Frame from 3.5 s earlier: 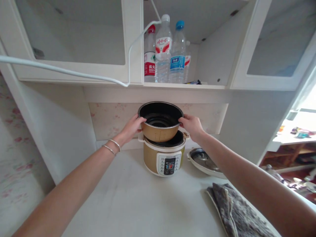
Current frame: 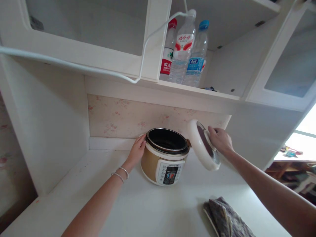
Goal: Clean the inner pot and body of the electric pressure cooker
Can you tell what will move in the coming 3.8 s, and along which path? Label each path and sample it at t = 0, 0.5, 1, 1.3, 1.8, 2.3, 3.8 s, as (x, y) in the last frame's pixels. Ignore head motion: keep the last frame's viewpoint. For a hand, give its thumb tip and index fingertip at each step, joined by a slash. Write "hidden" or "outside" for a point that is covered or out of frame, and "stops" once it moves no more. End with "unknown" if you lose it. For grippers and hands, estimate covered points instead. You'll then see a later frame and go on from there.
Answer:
white and brown pressure cooker lid: (204, 145) (169, 139) (167, 140) (164, 141) stops
grey patterned cloth: (226, 219) (226, 219) (226, 219) (226, 219) (226, 219) (226, 219) (234, 234)
right hand: (209, 127)/(209, 131) (163, 121)/(168, 121) (160, 123)/(165, 124) (158, 124)/(162, 124) (160, 126)/(162, 125) (159, 125)/(162, 126) outside/(224, 228)

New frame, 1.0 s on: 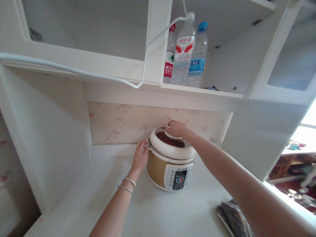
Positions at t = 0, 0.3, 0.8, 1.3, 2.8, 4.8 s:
grey patterned cloth: (234, 220) (234, 220) (234, 220) (234, 220) outside (186, 145)
right hand: (165, 126)/(169, 126) (163, 127)/(166, 126) (164, 129)/(166, 128) (163, 128)/(166, 128) outside/(242, 234) (181, 136)/(183, 129)

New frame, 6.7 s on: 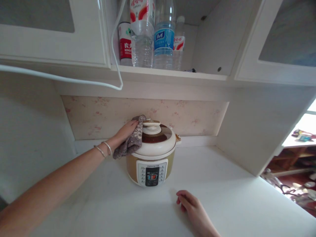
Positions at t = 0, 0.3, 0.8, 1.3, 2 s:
grey patterned cloth: (131, 138) (146, 147) (174, 136) (165, 167) (147, 177)
left hand: (140, 120)/(141, 120) (162, 147)/(160, 134) (183, 134)/(178, 130) (177, 181)/(183, 170) (147, 196)/(159, 188)
right hand: (179, 195)/(176, 197) (179, 188)/(177, 185) (163, 196)/(160, 197) (155, 221)/(147, 222) (155, 219)/(149, 219)

